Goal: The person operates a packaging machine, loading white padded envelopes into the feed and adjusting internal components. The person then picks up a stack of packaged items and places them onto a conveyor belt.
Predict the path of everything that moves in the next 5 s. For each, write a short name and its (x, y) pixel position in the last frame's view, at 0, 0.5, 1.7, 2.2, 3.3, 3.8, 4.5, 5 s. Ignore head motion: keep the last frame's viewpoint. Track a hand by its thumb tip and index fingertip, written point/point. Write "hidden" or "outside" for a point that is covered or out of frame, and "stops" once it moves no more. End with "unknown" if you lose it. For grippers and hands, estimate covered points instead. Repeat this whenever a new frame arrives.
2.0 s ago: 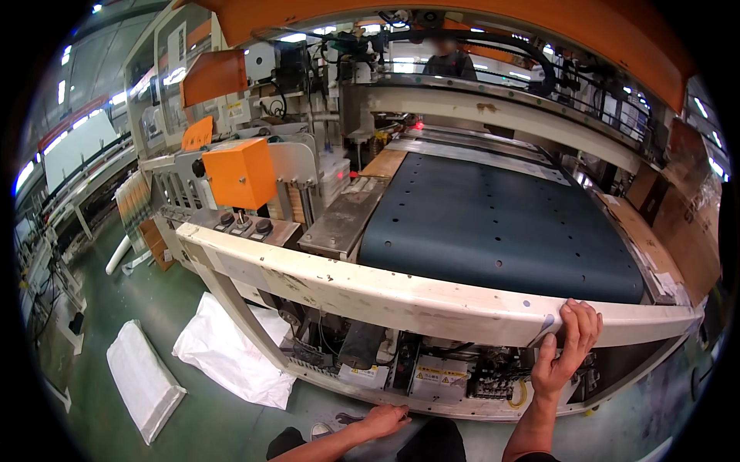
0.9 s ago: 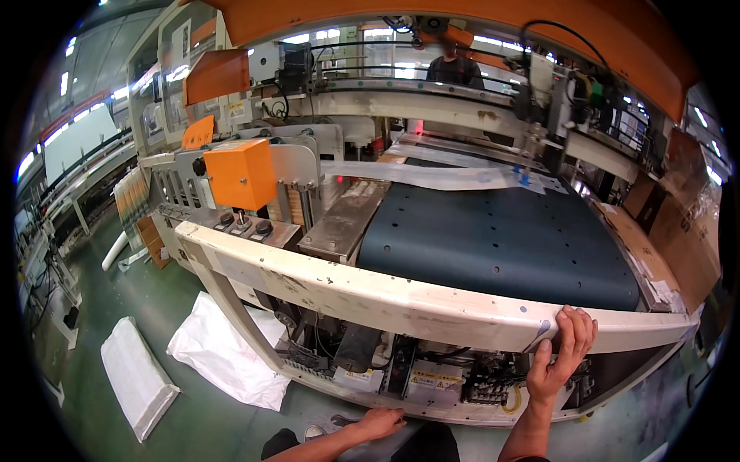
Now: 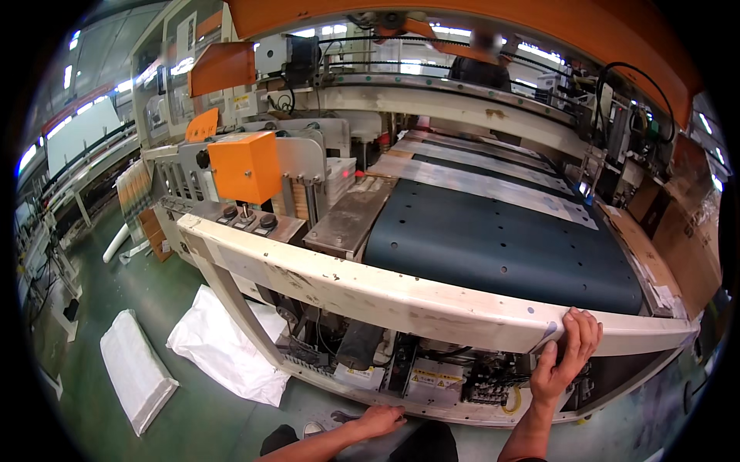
black adjustable wrench: (348, 418) (348, 418) (347, 418) (349, 418) (386, 422) (418, 409) (514, 440) (677, 258)
left hand: (405, 423)/(398, 416) (405, 421)/(398, 415) (405, 423)/(398, 416) (405, 424)/(398, 418) (432, 431)/(429, 424) (428, 410)/(422, 411) (404, 386)/(414, 395) (416, 403)/(414, 405)
right hand: (552, 345)/(568, 317) (552, 346)/(568, 317) (553, 345)/(568, 316) (554, 345)/(569, 316) (587, 329)/(588, 311) (485, 413)/(487, 401) (509, 436)/(510, 428) (673, 266)/(672, 257)

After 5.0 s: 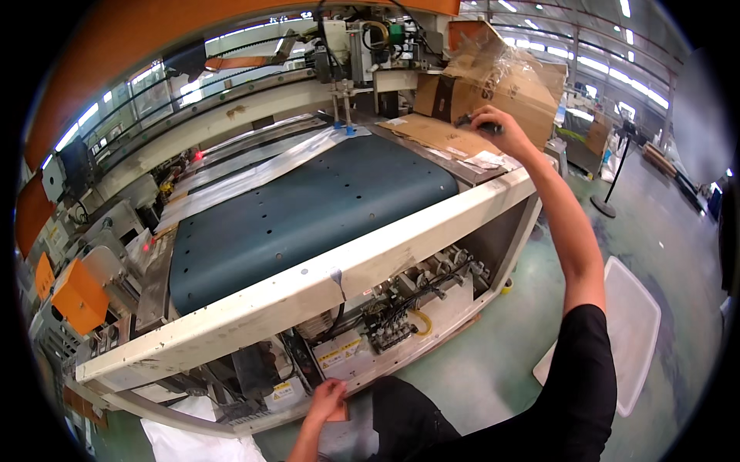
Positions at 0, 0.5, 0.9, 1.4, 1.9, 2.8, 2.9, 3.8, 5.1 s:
black adjustable wrench: (479, 124) (460, 139) (460, 139) (460, 139) (460, 139) (460, 139) (460, 139) (460, 139) hidden
left hand: (342, 384)/(343, 386) (335, 389)/(335, 392) (342, 386)/(343, 388) (352, 390)/(348, 391) (344, 388)/(342, 390) (345, 387)/(343, 388) (345, 387)/(344, 388) (344, 389)/(343, 389) (379, 440)/(378, 439)
right hand: (480, 132)/(473, 126) (477, 145)/(481, 142) (479, 145)/(482, 143) (497, 117)/(499, 119) (515, 187)/(505, 176) (515, 187)/(506, 175) (515, 187)/(506, 175) (514, 188)/(504, 177) (433, 206)/(440, 194)

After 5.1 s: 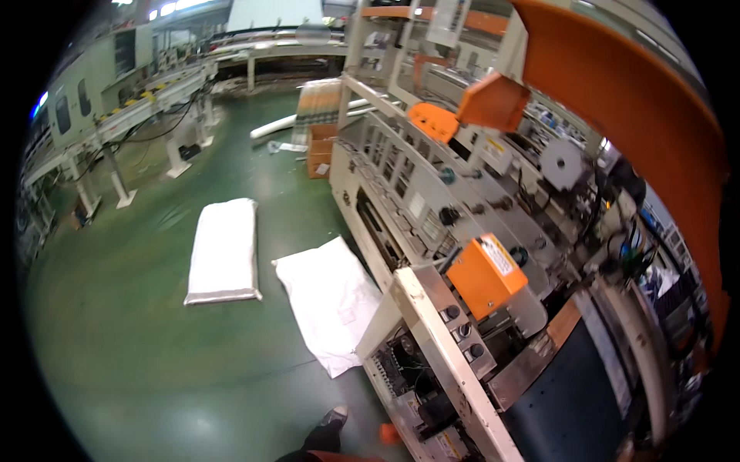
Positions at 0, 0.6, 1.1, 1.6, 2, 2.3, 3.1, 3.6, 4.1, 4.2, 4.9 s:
single printed plastic bag: (287, 147) (287, 147) (287, 147) (287, 147) (287, 147) (287, 147) (287, 147) (287, 147) (287, 147) (288, 147) (268, 94)
left hand: outside (199, 434)/(201, 438) (153, 360)/(156, 363) (187, 230)/(187, 236) (208, 208)/(208, 211) (240, 139)/(239, 144) (249, 116)/(248, 119) (259, 106)/(257, 108) (238, 119)/(240, 119) (236, 117)/(240, 118) (263, 105)/(266, 111)
right hand: outside outside (333, 400)/(332, 405) (327, 241)/(325, 249) (338, 225)/(337, 232) (313, 228)/(310, 230) (321, 124)/(321, 128) (290, 120)/(288, 124) (271, 152)/(268, 158) (273, 156)/(270, 162) (245, 111)/(248, 116)

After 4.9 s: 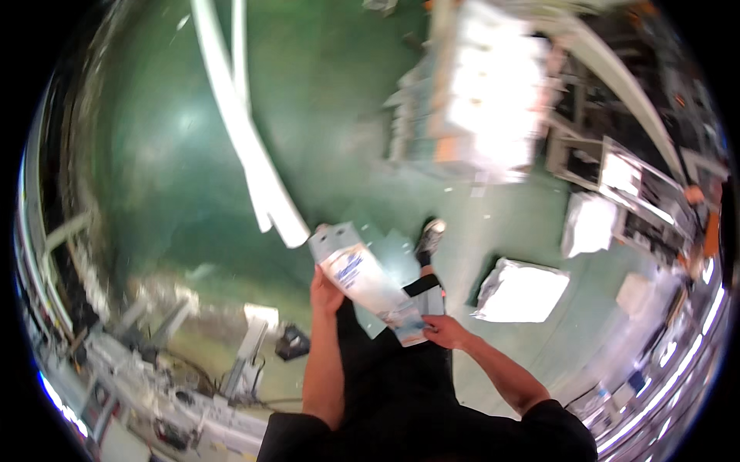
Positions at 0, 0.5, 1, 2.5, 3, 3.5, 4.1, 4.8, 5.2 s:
single printed plastic bag: (376, 291) (477, 286) (489, 266) (502, 263) (459, 198) (459, 190) (478, 183) (495, 169) (494, 173)
left hand: (318, 264)/(339, 252) (449, 295)/(454, 283) (468, 270)/(465, 263) (478, 262)/(475, 250) (444, 189)/(438, 185) (432, 182)/(430, 177) (452, 181)/(450, 172) (466, 173)/(477, 161) (471, 175)/(486, 161)
right hand: (426, 333)/(420, 317) (498, 288)/(496, 265) (502, 267)/(500, 262) (523, 251)/(522, 242) (472, 198)/(469, 200) (468, 196)/(464, 197) (484, 191)/(480, 191) (499, 141)/(499, 146) (493, 135)/(491, 142)

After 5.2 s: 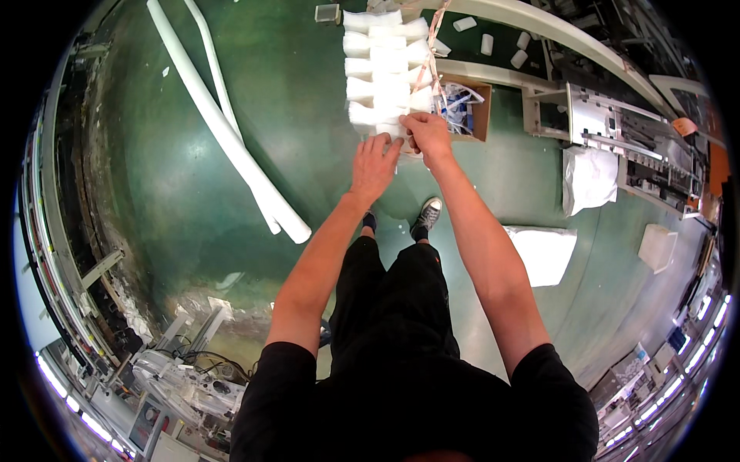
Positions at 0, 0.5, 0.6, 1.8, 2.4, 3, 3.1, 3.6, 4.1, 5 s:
single printed plastic bag: (404, 150) (402, 154) (405, 157) (401, 209) (389, 224) (376, 220) (375, 221) (369, 225) (381, 226) (394, 171)
knotted pinkish tie cord: (432, 64) (430, 63) (430, 63) (439, 74) (436, 79) (439, 82) (430, 82) (421, 86) (485, 88) (438, 23)
left hand: (395, 156)/(401, 141) (394, 154)/(401, 141) (395, 155)/(402, 143) (402, 231)/(408, 225) (390, 250)/(388, 244) (373, 248)/(372, 241) (371, 246)/(370, 241) (366, 248)/(365, 242) (376, 244)/(374, 237) (385, 175)/(385, 170)
right hand: (404, 117)/(406, 124) (403, 124)/(403, 124) (407, 122)/(404, 121) (411, 155)/(407, 157) (394, 164)/(389, 173) (424, 190)/(424, 195) (402, 198)/(403, 201) (380, 219)/(382, 217) (519, 195)/(527, 185) (408, 172)/(407, 169)

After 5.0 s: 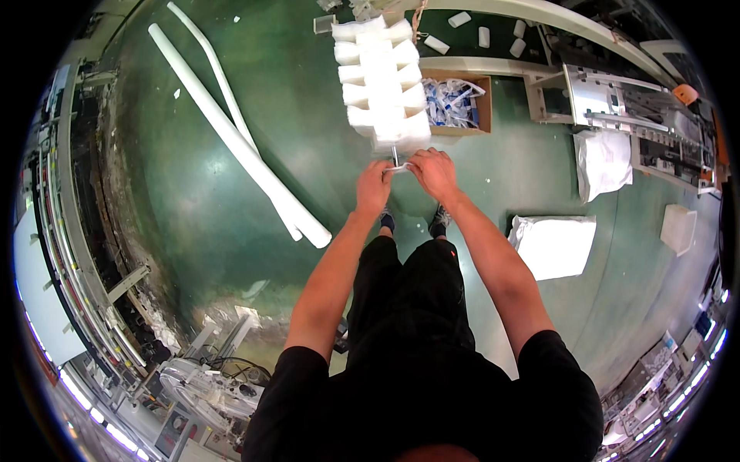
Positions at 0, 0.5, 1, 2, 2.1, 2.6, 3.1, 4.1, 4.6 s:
single printed plastic bag: (398, 167) (397, 162) (397, 147) (393, 158) (395, 183) (439, 245) (597, 362) (698, 188) (698, 202)
stack of printed plastic bags: (400, 136) (400, 136) (398, 132) (392, 148) (395, 172) (441, 235) (609, 348) (697, 175) (699, 198)
left hand: (390, 172)/(390, 168) (386, 167)/(389, 162) (384, 152)/(387, 145) (379, 162)/(370, 147) (372, 184)/(360, 166) (392, 242)/(390, 215) (543, 358)/(605, 305) (585, 220)/(593, 195) (607, 155)/(614, 151)
right hand: (411, 167)/(411, 165) (410, 164)/(410, 162) (409, 149)/(409, 124) (419, 166)/(414, 155) (423, 187)/(417, 178) (468, 253)/(468, 238) (623, 403)/(639, 390) unknown

